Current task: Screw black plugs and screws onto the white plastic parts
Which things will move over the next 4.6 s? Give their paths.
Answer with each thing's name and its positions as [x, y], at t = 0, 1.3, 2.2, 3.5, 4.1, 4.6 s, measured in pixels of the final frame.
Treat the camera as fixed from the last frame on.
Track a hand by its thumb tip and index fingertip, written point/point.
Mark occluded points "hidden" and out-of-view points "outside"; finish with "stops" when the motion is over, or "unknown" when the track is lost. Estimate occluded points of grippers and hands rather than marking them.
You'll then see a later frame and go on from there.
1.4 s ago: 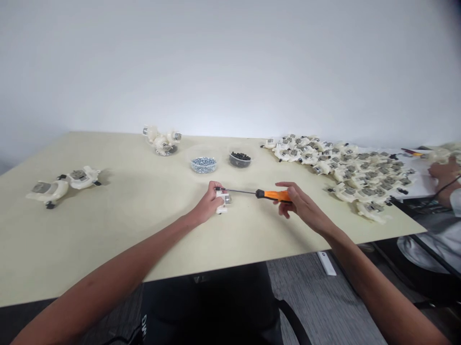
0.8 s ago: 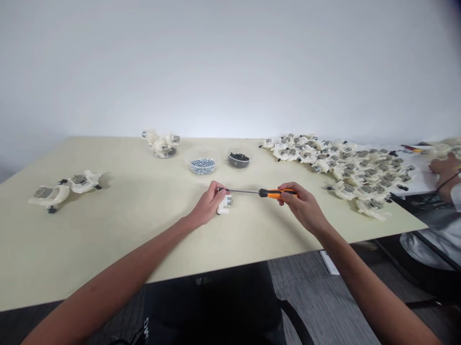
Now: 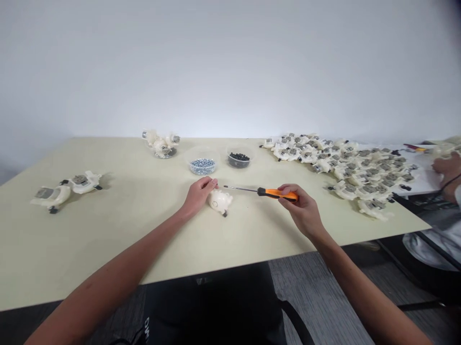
white plastic part with metal insert: [220, 200] [224, 187] stops
left hand: [217, 180]/[218, 188] [209, 175]/[208, 178] [212, 182]/[211, 184] [214, 186]/[214, 186] [214, 185]/[214, 188] [216, 187]/[215, 184]
right hand: [281, 198]/[283, 195] [224, 193]/[224, 184] [224, 185]/[220, 180] [224, 185]/[219, 182] stops

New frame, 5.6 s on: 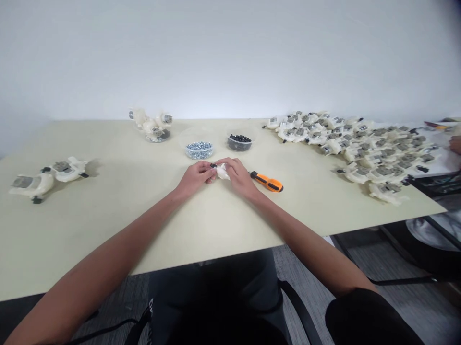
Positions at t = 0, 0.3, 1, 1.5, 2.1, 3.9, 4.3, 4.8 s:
orange and black screwdriver: [259, 177] [259, 177] [259, 177] [259, 177] [259, 177] [255, 136] [255, 144] [254, 146]
right hand: [228, 165]/[215, 164] [227, 166]/[215, 164] [225, 167]/[214, 163] [224, 170]/[212, 168] [224, 169]/[211, 168] [279, 114]/[272, 119] [276, 123]/[276, 129] [275, 123]/[271, 128]

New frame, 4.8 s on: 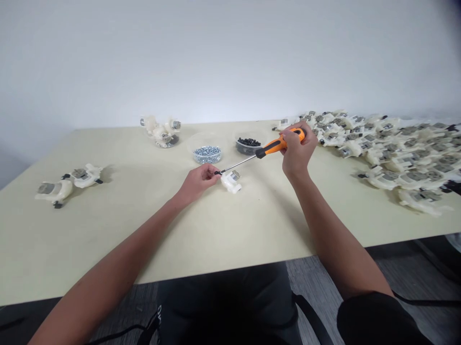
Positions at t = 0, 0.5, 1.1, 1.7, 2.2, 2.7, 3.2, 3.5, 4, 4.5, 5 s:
orange and black screwdriver: [264, 151] [265, 151] [266, 152] [267, 163] [274, 159] [265, 183] [273, 184] stops
white plastic part with metal insert: [230, 181] [231, 181] [221, 183] [221, 180] [221, 182] [228, 194] stops
small black plug: [218, 172] [217, 173] [213, 169] [214, 166] [211, 165] [223, 177] [226, 177] hidden hidden hidden [221, 176]
left hand: [220, 177]/[218, 176] [220, 177]/[218, 176] [216, 173]/[217, 171] [216, 169]/[218, 169] [214, 168]/[216, 169] [228, 178]/[229, 182] [229, 180]/[232, 182] [234, 188]/[224, 175] [228, 187]/[223, 173] stops
right hand: [287, 127]/[282, 132] [287, 129]/[281, 133] [288, 138]/[287, 143] [285, 159]/[286, 158] [289, 158]/[293, 156] [244, 177]/[242, 169] [232, 184]/[228, 177] [230, 180]/[226, 176] [227, 178]/[224, 174] [225, 178]/[220, 172] [226, 179]/[225, 179]

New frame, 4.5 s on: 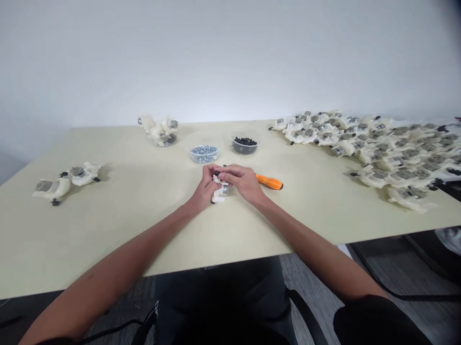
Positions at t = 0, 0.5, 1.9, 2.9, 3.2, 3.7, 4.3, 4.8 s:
left hand: [222, 184]/[219, 171] [223, 187]/[220, 170] [217, 173]/[212, 177] stops
right hand: [221, 176]/[216, 170] [221, 176]/[220, 177] [224, 182]/[220, 178] [228, 180]/[218, 173] stops

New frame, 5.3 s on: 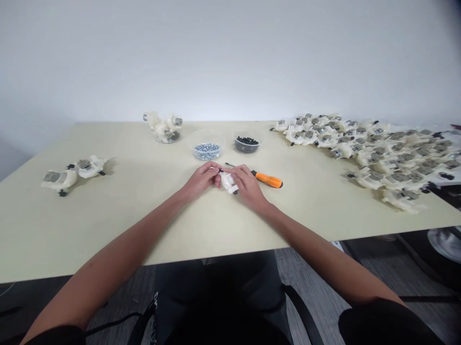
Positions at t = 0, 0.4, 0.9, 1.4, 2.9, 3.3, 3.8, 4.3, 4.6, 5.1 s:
orange and black screwdriver: [258, 175] [258, 175] [258, 175] [258, 175] [258, 175] [258, 175] [257, 175] [284, 127] [274, 149] [268, 152]
right hand: [233, 175]/[222, 170] [234, 175]/[222, 170] [234, 178]/[223, 172] [235, 176]/[224, 172] [235, 174]/[224, 171] [234, 174]/[226, 165] [265, 182]/[265, 175] [304, 122]/[306, 123] [292, 137]/[300, 133] [283, 141]/[292, 136]

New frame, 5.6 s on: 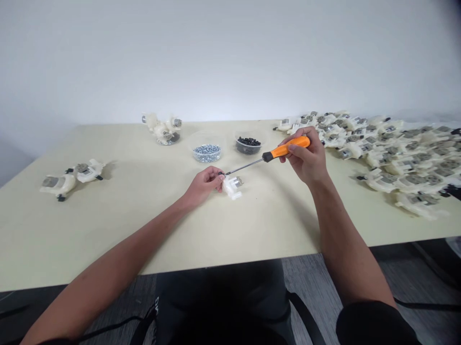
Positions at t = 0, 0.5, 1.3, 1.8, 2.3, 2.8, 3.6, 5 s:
orange and black screwdriver: [271, 155] [271, 156] [275, 158] [262, 159] [270, 160] [274, 168] [272, 180] [273, 189]
white plastic part with metal insert: [232, 187] [232, 187] [238, 191] [222, 182] [227, 186] [229, 185] [227, 179] [226, 180]
small black plug: [222, 174] [222, 175] [226, 179] [214, 169] [221, 173] [225, 174] [221, 168] [221, 169]
left hand: [224, 176]/[224, 176] [225, 177]/[223, 177] [228, 181]/[225, 182] [216, 172]/[212, 173] [223, 177]/[219, 177] [230, 177]/[231, 176] [230, 187]/[227, 173] [229, 189]/[227, 175]
right hand: [288, 146]/[297, 139] [289, 145]/[296, 140] [296, 144]/[292, 140] [278, 158]/[276, 153] [286, 157]/[282, 150] [290, 163]/[288, 160] [284, 189]/[288, 179] [289, 199]/[290, 191]

